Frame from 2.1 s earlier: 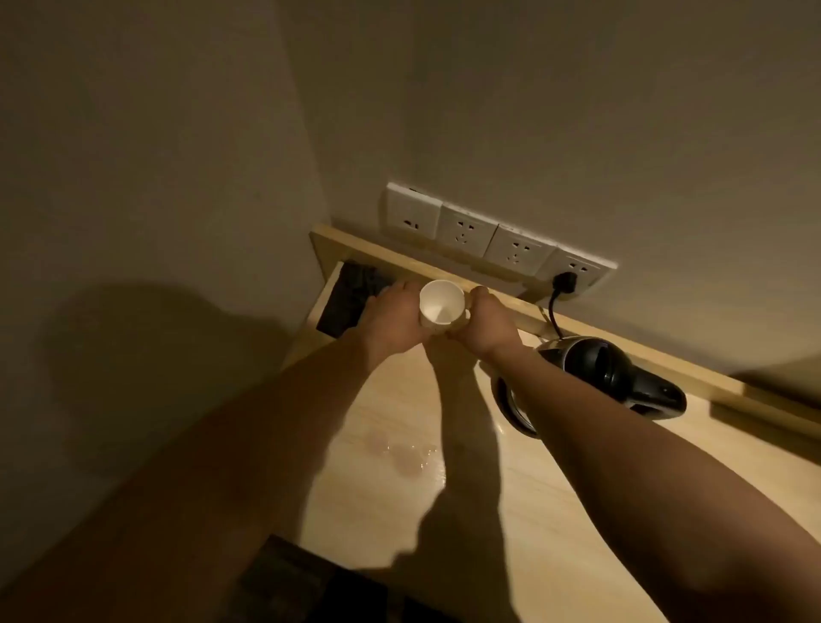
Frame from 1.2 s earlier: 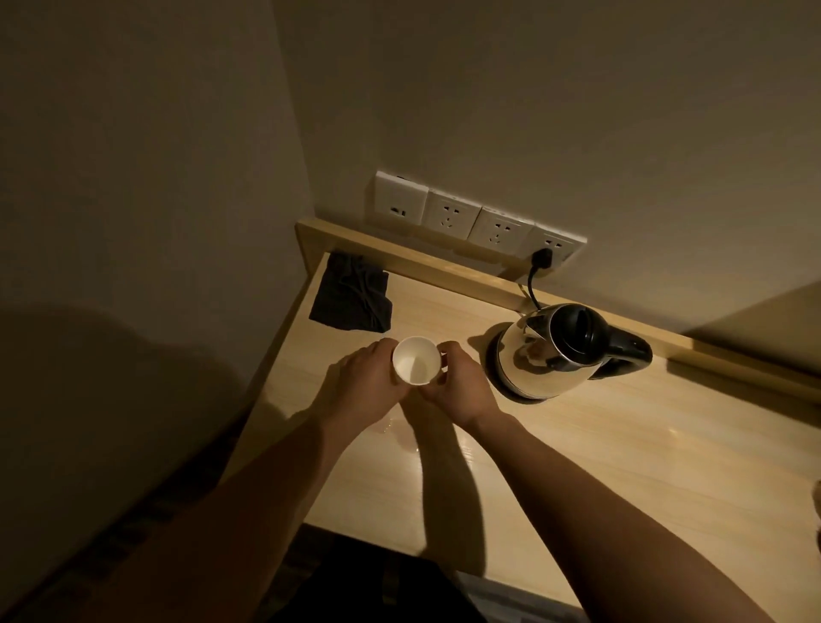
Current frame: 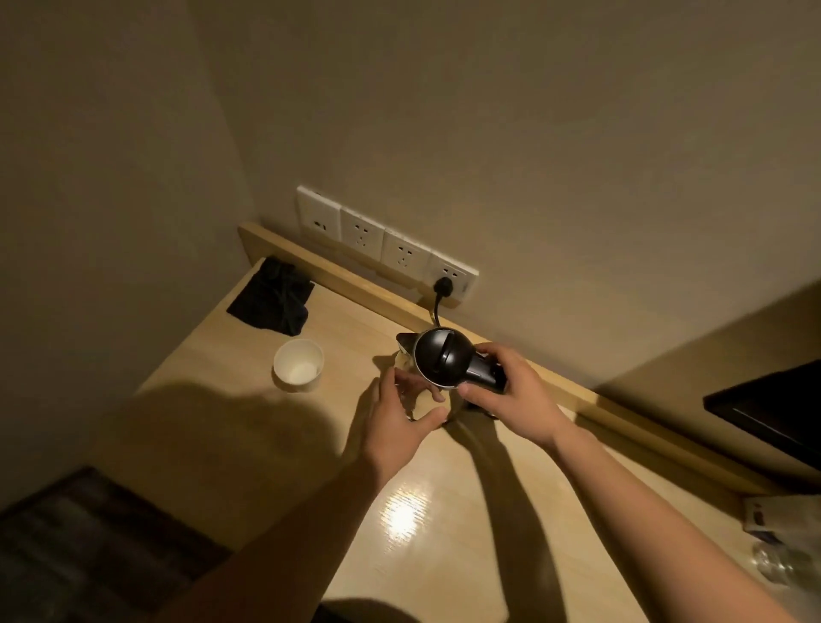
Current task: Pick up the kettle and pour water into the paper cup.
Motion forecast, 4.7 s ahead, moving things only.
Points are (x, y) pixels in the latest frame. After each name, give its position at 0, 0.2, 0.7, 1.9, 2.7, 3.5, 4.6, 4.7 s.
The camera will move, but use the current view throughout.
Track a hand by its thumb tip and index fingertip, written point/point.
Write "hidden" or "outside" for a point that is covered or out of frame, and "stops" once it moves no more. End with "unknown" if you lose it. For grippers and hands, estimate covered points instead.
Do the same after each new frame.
steel electric kettle with black handle: (439, 370) (439, 370) (430, 368) (370, 380) (373, 385) (378, 389) stops
left hand: (445, 411)/(413, 375) (450, 408)/(419, 379) (444, 402)/(415, 359) (367, 403)/(355, 388) (363, 403)/(357, 395) (360, 398)/(360, 389) (355, 392)/(357, 383) (355, 391)/(358, 384)
right hand: (459, 388)/(471, 352) (459, 388)/(472, 351) (454, 380)/(464, 345) (362, 366)/(372, 335) (356, 365)/(368, 339) (347, 359)/(362, 335) (341, 354)/(357, 333) (341, 355)/(357, 334)

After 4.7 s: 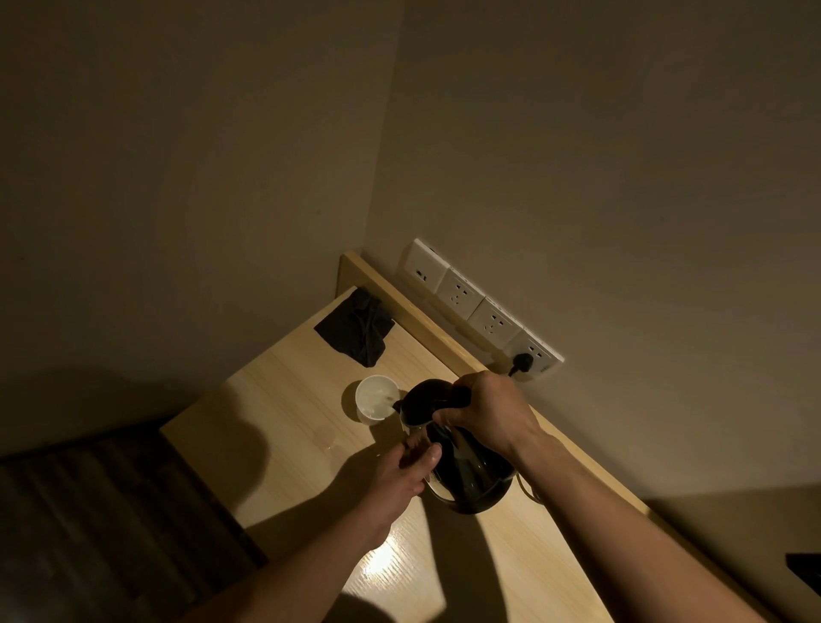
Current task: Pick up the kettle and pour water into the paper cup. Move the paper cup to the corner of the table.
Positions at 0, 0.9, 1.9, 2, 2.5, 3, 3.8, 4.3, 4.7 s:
white paper cup: (376, 398) (376, 398) (376, 398) (376, 398) (376, 398) (377, 399) (418, 349) stops
steel electric kettle with black handle: (452, 442) (455, 426) (505, 445) stops
left hand: (441, 446)/(434, 435) (458, 466)/(446, 430) (511, 482)/(494, 451) (514, 482)/(496, 449) (417, 446)/(400, 381) (368, 425)/(375, 382) (413, 362)/(421, 333) (414, 360)/(424, 330) (362, 357)/(367, 326)
right hand: (435, 407)/(448, 389) (480, 440)/(490, 405) (541, 472)/(552, 437) (540, 472)/(552, 437) (432, 465)/(449, 418) (362, 416)/(392, 391) (407, 363)/(432, 347) (408, 361)/(435, 344) (399, 379)/(429, 369)

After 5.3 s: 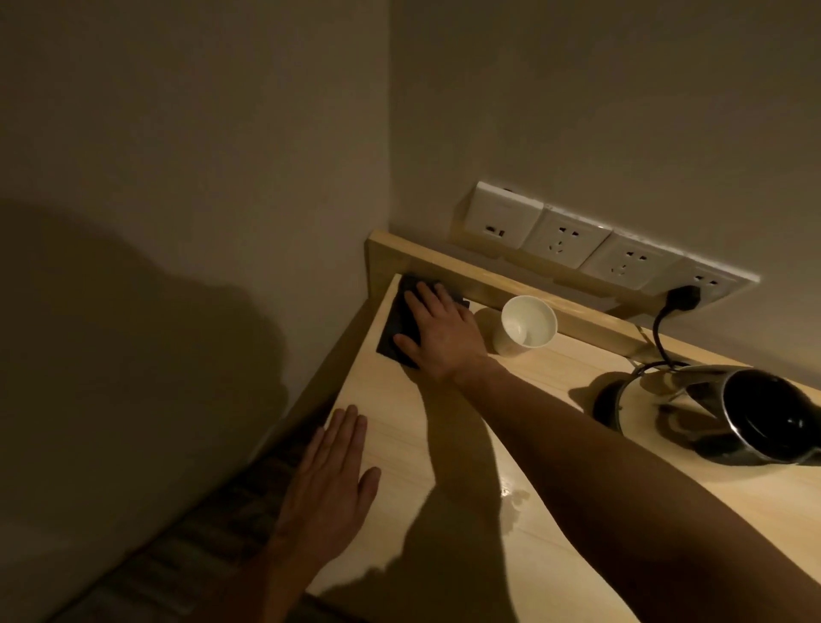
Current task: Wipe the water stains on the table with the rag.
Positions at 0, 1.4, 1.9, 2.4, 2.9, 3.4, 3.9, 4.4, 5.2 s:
dark gray rag: (417, 321) (382, 467) (374, 483) (343, 557) (442, 428) (482, 403) (463, 448) (436, 544) (539, 422)
left hand: (376, 465)/(358, 415) (416, 479)/(404, 414) (418, 520)/(383, 431) (358, 601)/(350, 518) (458, 409)/(468, 387) (514, 427)/(502, 365) (497, 484)/(489, 418) (461, 587)/(465, 511) (561, 428)/(561, 404)
right hand: (397, 332)/(409, 288) (482, 537)/(546, 485) (492, 558)/(563, 504) (503, 585)/(560, 516) (511, 589)/(564, 521) stops

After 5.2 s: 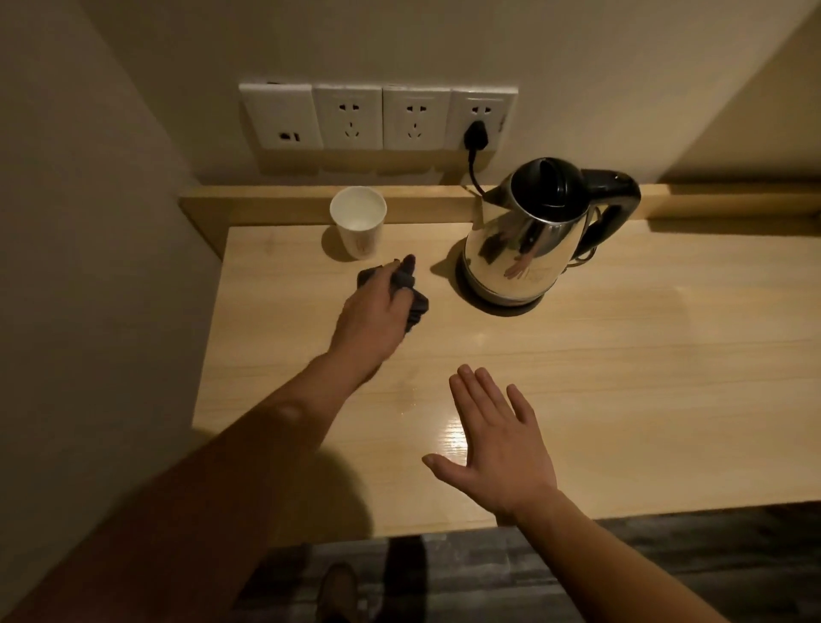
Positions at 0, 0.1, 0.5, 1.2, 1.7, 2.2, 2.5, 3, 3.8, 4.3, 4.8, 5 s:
dark gray rag: (398, 294) (408, 303) (400, 314) (396, 313) (401, 391) (406, 466) (437, 558) (424, 302) (468, 390) (464, 495) (543, 436) (523, 334)
left hand: (414, 288)/(414, 273) (437, 309)/(414, 275) (334, 341)/(308, 300) (318, 364)/(291, 319) (316, 367)/(289, 323) (339, 383)/(319, 335) (382, 403)/(357, 357) (388, 403)/(359, 355) (388, 401)/(358, 355) (387, 401)/(359, 354) (451, 418)/(422, 366) (452, 416)/(423, 364)
right hand: (429, 448)/(457, 373) (428, 447)/(457, 373) (428, 442)/(456, 372) (356, 326)/(371, 271) (363, 420)/(377, 349) (384, 502)/(382, 441) (415, 566)/(402, 527) (399, 315)/(407, 279) (443, 417)/(443, 368) (456, 541)/(439, 492) (559, 416)/(537, 393) (520, 342)/(521, 313)

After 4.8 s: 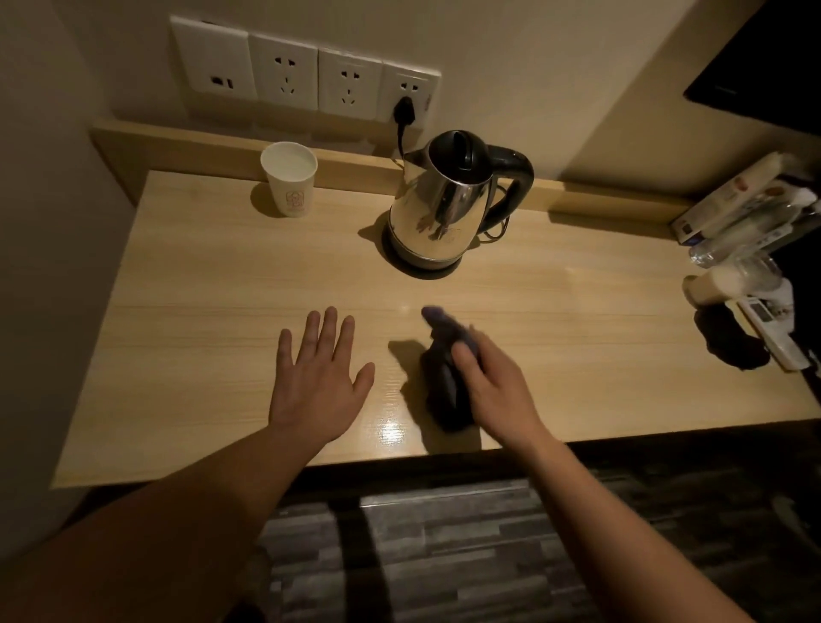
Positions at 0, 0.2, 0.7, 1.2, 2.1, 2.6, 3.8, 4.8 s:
dark gray rag: (446, 370) (439, 294) (432, 314) (425, 385) (485, 290) (482, 318) (285, 435) (192, 205)
left hand: (368, 360)/(344, 315) (369, 359)/(345, 314) (368, 359)/(345, 314) (369, 359)/(345, 312) (403, 368)/(383, 324) (404, 367)/(383, 321) (262, 383)/(281, 382) (156, 179)/(166, 187)
right hand: (457, 344)/(442, 329) (434, 296)/(437, 273) (415, 330)/(415, 298) (409, 414)/(404, 372) (484, 286)/(476, 269) (474, 325)/(465, 299) (334, 336)/(252, 376) (224, 197)/(235, 180)

